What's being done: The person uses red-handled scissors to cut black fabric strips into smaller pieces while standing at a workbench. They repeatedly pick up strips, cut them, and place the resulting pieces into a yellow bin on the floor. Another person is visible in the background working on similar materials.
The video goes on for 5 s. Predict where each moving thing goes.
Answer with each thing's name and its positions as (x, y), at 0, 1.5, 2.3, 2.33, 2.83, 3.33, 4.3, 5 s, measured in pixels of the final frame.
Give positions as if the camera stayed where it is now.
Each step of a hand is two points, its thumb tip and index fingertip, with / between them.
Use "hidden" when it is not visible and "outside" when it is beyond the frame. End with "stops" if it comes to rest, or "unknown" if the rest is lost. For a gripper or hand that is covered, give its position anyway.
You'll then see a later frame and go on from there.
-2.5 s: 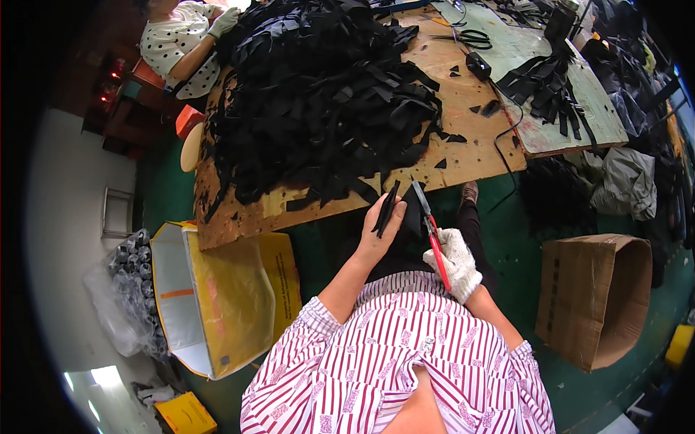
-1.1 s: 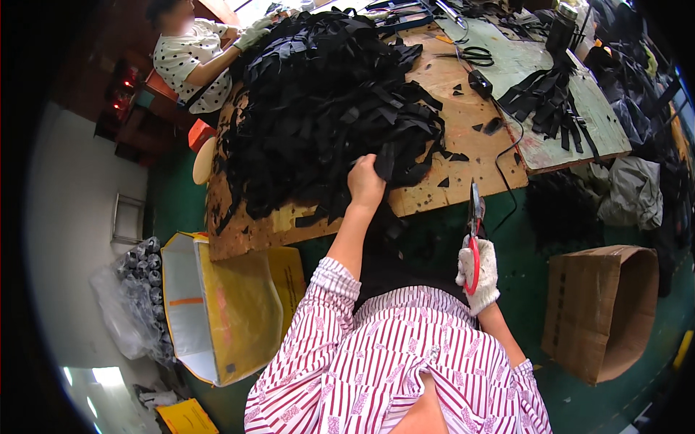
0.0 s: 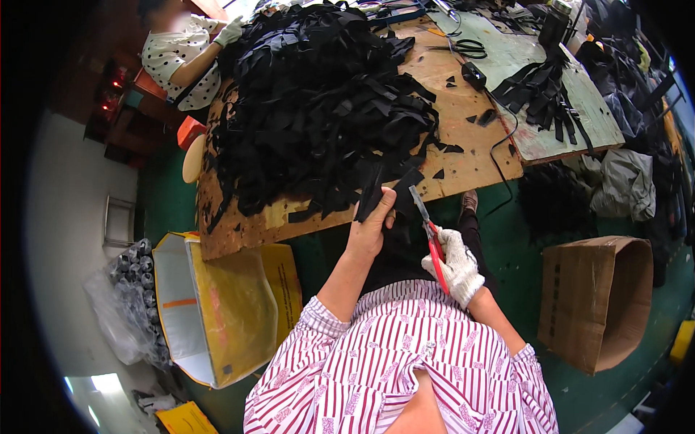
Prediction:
red-handled scissors: (431, 235) (436, 240) (457, 228) (456, 227) (465, 227) (465, 227) (478, 184) (460, 193)
bunch of black fabric strips: (372, 195) (393, 214) (339, 208) (336, 203) (384, 142) (396, 123) (416, 216) (413, 216)
left hand: (393, 192)/(392, 192) (411, 210)/(408, 214) (361, 204)/(362, 196) (358, 197)/(360, 191) (394, 158)/(392, 144) (394, 133)/(386, 120) (414, 213)/(413, 202) (425, 216)/(420, 217)
right hand: (422, 262)/(440, 233) (423, 263)/(437, 244) (446, 241)/(453, 232) (445, 242)/(453, 233) (454, 243)/(461, 234) (453, 242)/(460, 235) (458, 193)/(465, 190) (438, 220)/(457, 201)

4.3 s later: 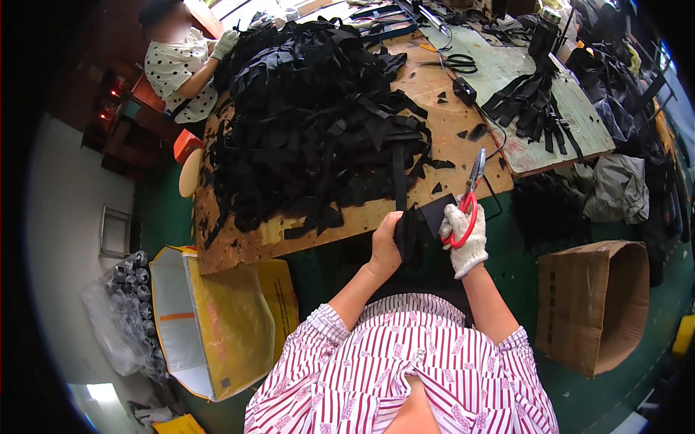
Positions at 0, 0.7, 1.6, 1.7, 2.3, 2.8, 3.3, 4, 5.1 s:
red-handled scissors: (469, 199) (451, 208) (437, 248) (438, 248) (433, 245) (437, 236) (466, 232) (463, 236) (429, 241)
bunch of black fabric strips: (409, 231) (406, 232) (391, 218) (392, 217) (392, 222) (401, 235) (317, 198) (375, 134) (372, 204)
left hand: (407, 228)/(406, 218) (418, 231)/(413, 232) (411, 217)/(409, 221) (412, 218)/(409, 223) (411, 221)/(406, 232) (415, 231)/(406, 239) (344, 197)/(343, 196) (360, 143)/(358, 131) (393, 202)/(391, 199)
right hand: (450, 208)/(457, 204) (430, 234)/(449, 215) (427, 274)/(447, 245) (425, 272)/(444, 246) (420, 270)/(439, 243) (429, 257)/(441, 239) (456, 245)/(463, 239) (453, 251)/(459, 245) (425, 260)/(435, 236)

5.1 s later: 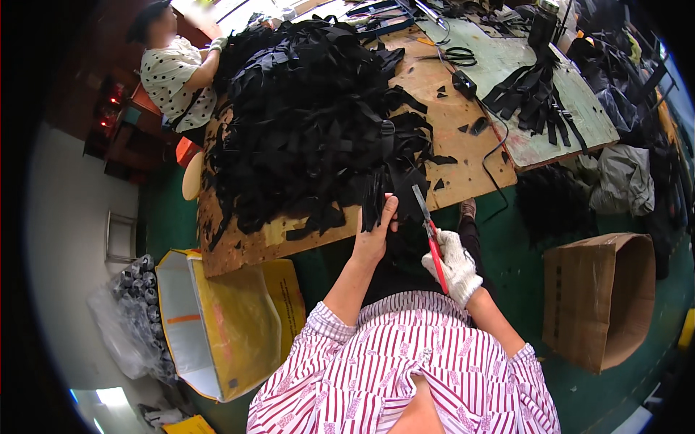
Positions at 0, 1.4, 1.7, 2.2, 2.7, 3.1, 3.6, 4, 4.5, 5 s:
red-handled scissors: (432, 238) (429, 236) (434, 227) (467, 228) (461, 232) (463, 236) (455, 237) (436, 242) (427, 246) (427, 243)
bunch of black fabric strips: (374, 202) (383, 217) (387, 225) (243, 204) (365, 177) (383, 171) (387, 188) (345, 199) (361, 206) (380, 213)
left hand: (395, 200)/(393, 197) (401, 216)/(397, 219) (400, 220)/(395, 226) (261, 190)/(264, 198) (360, 176)/(355, 160) (365, 175)/(366, 156) (373, 187)/(374, 174) (368, 194)/(368, 196) (382, 201)/(384, 208) (400, 209)/(399, 218)
right hand: (429, 257)/(439, 232) (420, 258)/(431, 242) (426, 249)/(434, 236) (458, 242)/(461, 236) (454, 245)/(459, 239) (454, 249)/(460, 243) (445, 255)/(452, 246) (429, 265)/(440, 248) (419, 269)/(433, 242) (416, 265)/(433, 240)

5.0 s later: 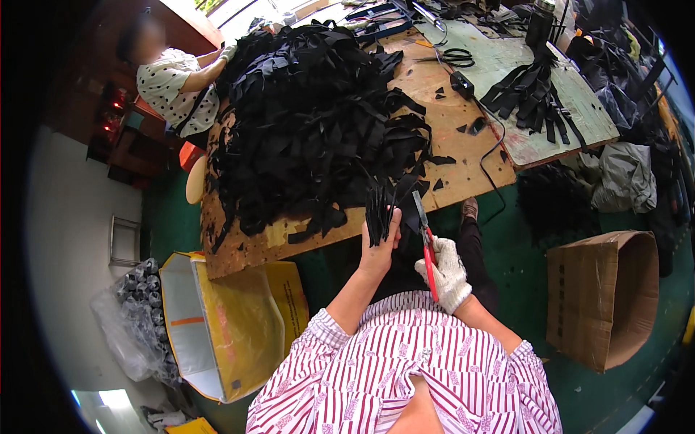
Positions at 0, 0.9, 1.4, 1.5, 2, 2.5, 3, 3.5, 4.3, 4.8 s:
red-handled scissors: (427, 243) (427, 241) (451, 222) (456, 224) (443, 235) (422, 244) (421, 243) (422, 244) (445, 234) (450, 235)
bunch of black fabric strips: (379, 214) (383, 218) (383, 228) (377, 225) (355, 222) (358, 215) (367, 216) (369, 218) (372, 225) (299, 216)
left hand: (398, 210)/(398, 219) (403, 221)/(398, 223) (399, 233)/(394, 222) (395, 228)/(392, 215) (373, 219)/(367, 205) (381, 215)/(378, 209) (391, 216)/(388, 215) (393, 216)/(389, 220) (391, 228)/(389, 214) (316, 199)/(317, 196)
right hand: (416, 265)/(432, 241) (418, 264)/(434, 241) (440, 238)/(449, 228) (444, 238)/(451, 228) (433, 255)/(443, 239) (415, 272)/(427, 243) (412, 273)/(429, 241) (412, 273)/(429, 242) (433, 251)/(442, 237) (442, 248)/(446, 240)

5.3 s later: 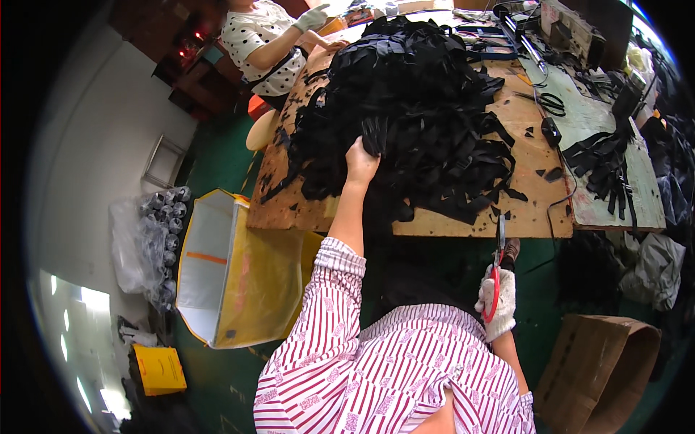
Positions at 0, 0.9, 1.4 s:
red-handled scissors: (497, 267) (488, 272) (481, 271)
bunch of black fabric strips: (376, 136) (345, 130) (385, 177)
left hand: (372, 149)/(367, 142) (339, 125)/(325, 107) (407, 177)/(403, 170)
right hand: (486, 280)/(491, 273) (478, 285)/(485, 279) (466, 290)/(481, 275)

